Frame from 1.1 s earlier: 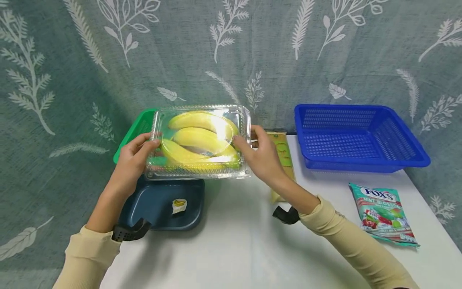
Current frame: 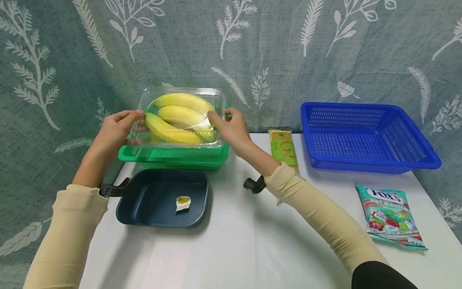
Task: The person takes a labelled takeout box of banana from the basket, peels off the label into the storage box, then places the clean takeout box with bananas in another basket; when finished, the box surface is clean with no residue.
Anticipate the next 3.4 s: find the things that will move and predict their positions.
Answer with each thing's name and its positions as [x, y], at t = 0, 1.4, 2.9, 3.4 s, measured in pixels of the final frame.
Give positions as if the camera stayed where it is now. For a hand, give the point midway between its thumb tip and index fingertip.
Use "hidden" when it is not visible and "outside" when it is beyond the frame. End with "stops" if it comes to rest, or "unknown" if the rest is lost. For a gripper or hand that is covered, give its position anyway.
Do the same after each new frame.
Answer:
clear takeout box of bananas: [179, 118] [176, 129] [185, 137] [184, 138]
left hand: [139, 113] [141, 121] [153, 126] unknown
right hand: [210, 111] [200, 121] [208, 127] unknown

